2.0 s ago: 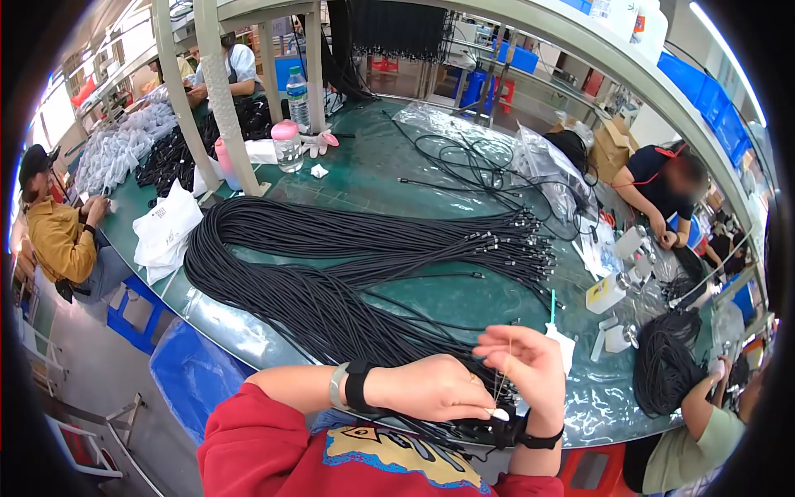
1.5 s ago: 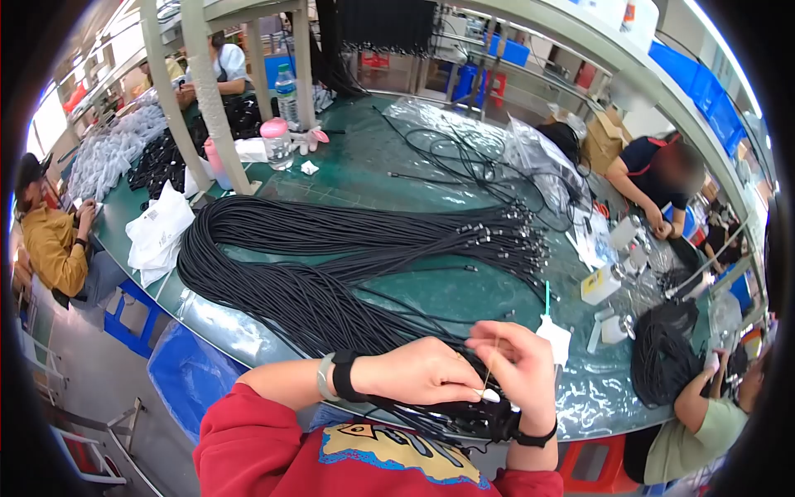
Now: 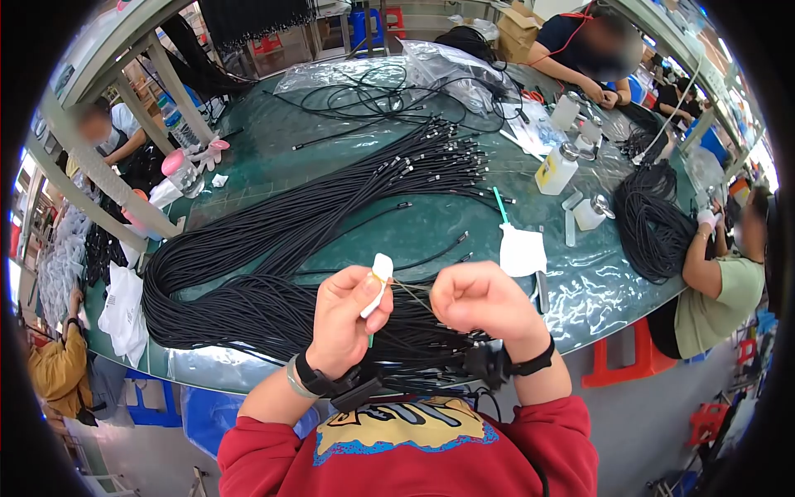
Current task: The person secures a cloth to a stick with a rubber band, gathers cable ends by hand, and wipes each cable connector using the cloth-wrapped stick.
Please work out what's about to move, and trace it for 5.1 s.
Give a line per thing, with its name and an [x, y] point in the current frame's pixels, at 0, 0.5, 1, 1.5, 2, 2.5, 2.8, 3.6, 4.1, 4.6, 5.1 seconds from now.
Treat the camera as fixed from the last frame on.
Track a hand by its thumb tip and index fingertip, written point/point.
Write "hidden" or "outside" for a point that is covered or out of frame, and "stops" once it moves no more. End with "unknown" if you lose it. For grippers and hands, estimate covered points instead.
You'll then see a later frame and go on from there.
green stick with white cloth tip: [376, 288] [400, 289] [405, 320] [387, 298] [388, 296] [387, 304] [394, 335] [394, 285] [383, 313] [401, 303] [361, 264]
yellow rubber band: [407, 291] [396, 299] [397, 321] [392, 290] [396, 284] [398, 291] [394, 331] [394, 297] [394, 302] [399, 296] [380, 254]
left hand: [371, 281]/[386, 283] [378, 295]/[383, 287] [390, 322]/[396, 311] [392, 291]/[397, 281] [399, 281]/[405, 269] [392, 297]/[406, 279] [404, 331]/[413, 323] [390, 293]/[406, 282] [391, 303]/[399, 282] [394, 312]/[410, 305] [386, 268]/[391, 244]
right hand: [449, 315]/[433, 313] [416, 343]/[409, 297] [478, 299]/[448, 276] [421, 332]/[414, 325] [415, 318]/[411, 300] [422, 296]/[422, 287] [446, 311]/[439, 320] [419, 326]/[417, 305] [426, 309]/[424, 306] [433, 286]/[429, 293] [411, 324]/[402, 307]

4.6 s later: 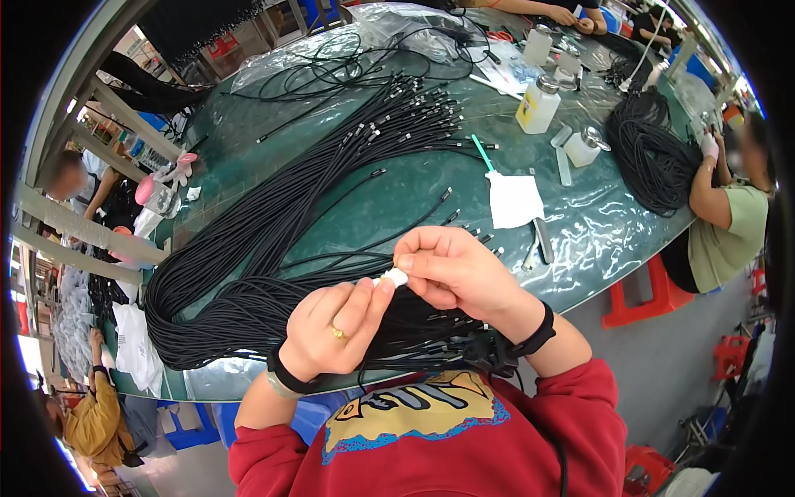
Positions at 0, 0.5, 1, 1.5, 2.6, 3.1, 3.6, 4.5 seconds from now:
green stick with white cloth tip: [391, 278] [343, 245] [417, 294] [502, 233] stops
yellow rubber band: [386, 272] [358, 231] [413, 248] [511, 261] [511, 261] [511, 261] [511, 261] hidden
green stick with white cloth tip: [484, 158] [484, 158] [484, 158] [484, 158] hidden hidden [544, 185] [544, 185]
white square cloth: [514, 200] [514, 200] [514, 200] [510, 200] [572, 182] stops
left hand: [369, 298]/[383, 289] [354, 250]/[353, 223] [401, 257]/[411, 239] [467, 450]/[520, 435] unknown
right hand: [404, 262]/[402, 270] [390, 308]/[374, 292] [422, 290]/[415, 282] [532, 202]/[535, 187] unknown

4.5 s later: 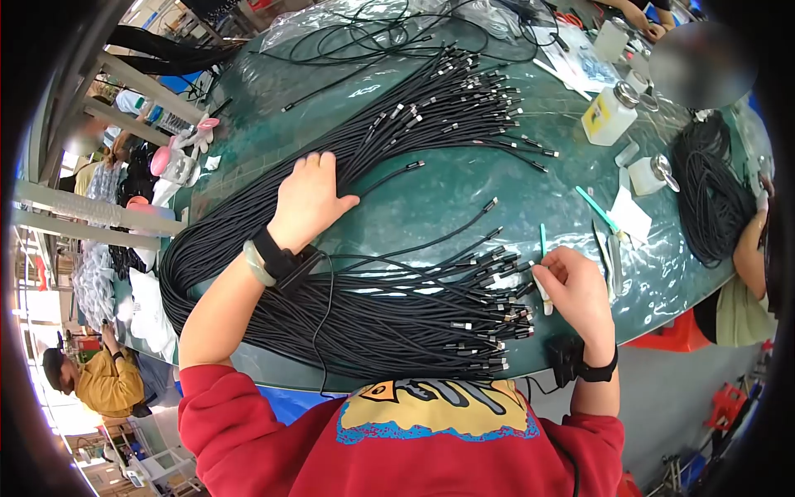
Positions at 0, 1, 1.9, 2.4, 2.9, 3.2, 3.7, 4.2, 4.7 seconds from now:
bunch of black cables: [342, 162] [298, 184] [384, 294] [357, 236] [358, 225] [356, 226] [378, 284] [392, 299] [374, 326]
left hand: [353, 194]/[333, 170] [310, 213]/[322, 234] [388, 318]/[389, 321] [383, 292]/[388, 300] [375, 257]/[386, 268] [369, 267]/[378, 282] [393, 306]/[394, 317] [407, 322]/[407, 325] [390, 322]/[400, 309]
right hand: [542, 271]/[550, 268] [473, 332]/[465, 304] [381, 227]/[373, 223] [383, 220]/[376, 197] [386, 244]/[393, 241] [407, 221]/[413, 222] [361, 251]/[369, 237] [390, 274]/[419, 269] [348, 306]/[339, 282]

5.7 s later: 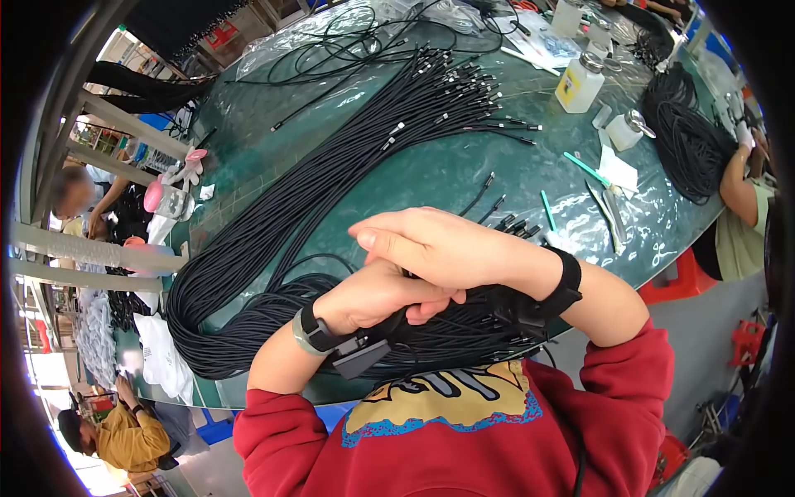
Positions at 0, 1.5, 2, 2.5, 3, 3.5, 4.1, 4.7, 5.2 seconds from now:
bunch of black cables: [400, 317] [393, 253] [375, 250] [387, 252] [383, 262] [391, 259] [384, 261] [332, 219] [336, 212]
left hand: [455, 285]/[455, 295] [420, 275]/[428, 284] [418, 267]/[419, 277] [403, 301]/[402, 308] [399, 316]/[397, 320] [411, 307]/[408, 313] [418, 289]/[423, 303] [354, 195]/[377, 186] [374, 217]/[385, 206]
right hand: [365, 232]/[361, 222] [393, 214]/[384, 199] [354, 237]/[364, 218] [360, 202]/[376, 229] [343, 204]/[358, 245] [353, 201]/[364, 240] [341, 221]/[359, 237] [388, 232]/[393, 237] [397, 229]/[401, 236]

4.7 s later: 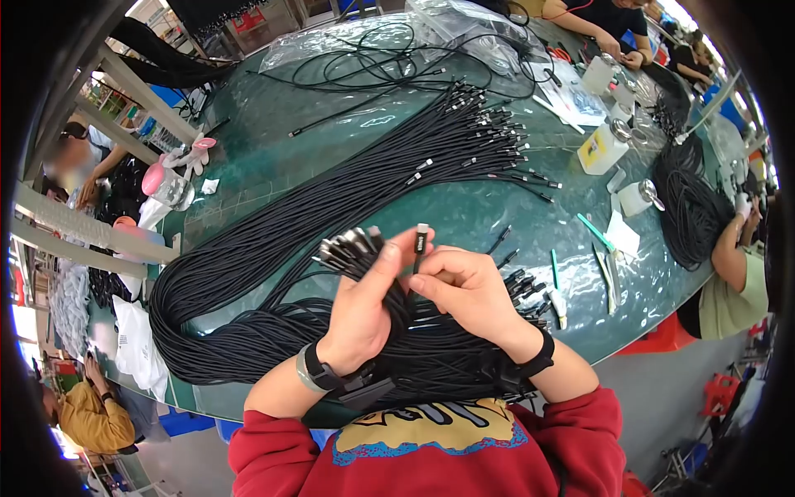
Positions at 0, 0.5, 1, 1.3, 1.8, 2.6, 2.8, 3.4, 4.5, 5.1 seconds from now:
bunch of black cables: [363, 261] [369, 254] [374, 262] [378, 264] [377, 262] [381, 252] [379, 258] [372, 254] [372, 251] [359, 246]
left hand: [394, 242]/[415, 234] [411, 269]/[420, 257] [426, 280]/[425, 262] [431, 287]/[425, 264] [431, 283]/[423, 265] [409, 254]/[428, 248] [409, 251]/[428, 244] [421, 278]/[421, 255] [421, 267]/[424, 248] [398, 238]/[419, 230]
right hand: [418, 283]/[421, 287] [430, 283]/[431, 289] [426, 307]/[436, 307] [425, 313]/[435, 313] [422, 315]/[440, 311] [425, 277]/[419, 280] [422, 284]/[418, 287] [430, 292]/[447, 300] [422, 302]/[431, 304] [425, 276]/[420, 274]

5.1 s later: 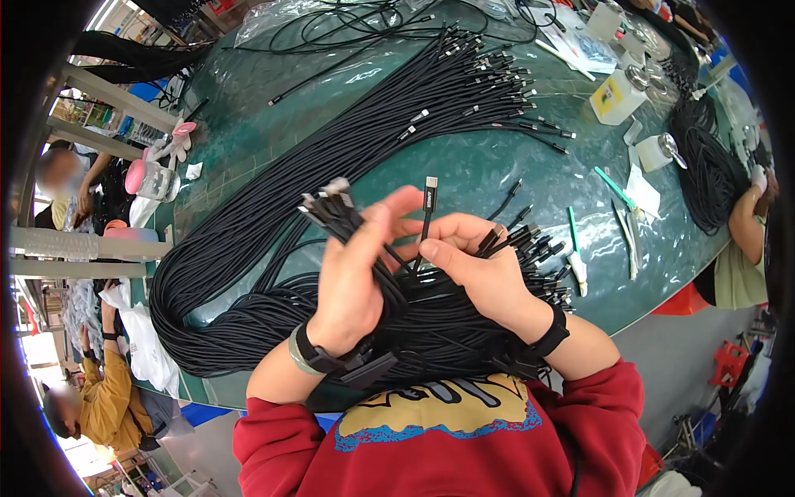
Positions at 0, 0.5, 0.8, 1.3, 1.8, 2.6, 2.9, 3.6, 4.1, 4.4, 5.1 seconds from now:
bunch of black cables: [342, 219] [344, 218] [349, 221] [353, 214] [354, 223] [344, 219] [352, 220] [390, 231] [349, 216] [354, 215] [345, 210]
left hand: [387, 206]/[414, 193] [420, 241]/[413, 209] [414, 237]/[414, 205] [401, 221]/[418, 199] [402, 219]/[430, 202] [415, 239]/[408, 204] [414, 239]/[415, 204] [422, 226]/[451, 210] [401, 219]/[409, 198] [422, 233]/[408, 204] [402, 226]/[403, 213]
right hand: [424, 248]/[418, 246] [420, 269]/[411, 267] [416, 266]/[416, 263] [418, 260]/[423, 262] [420, 257]/[421, 257] [419, 273]/[414, 275] [416, 274]/[422, 272] [420, 258]/[417, 261] [427, 246]/[425, 247] [423, 252]/[419, 254] [418, 267]/[411, 269]

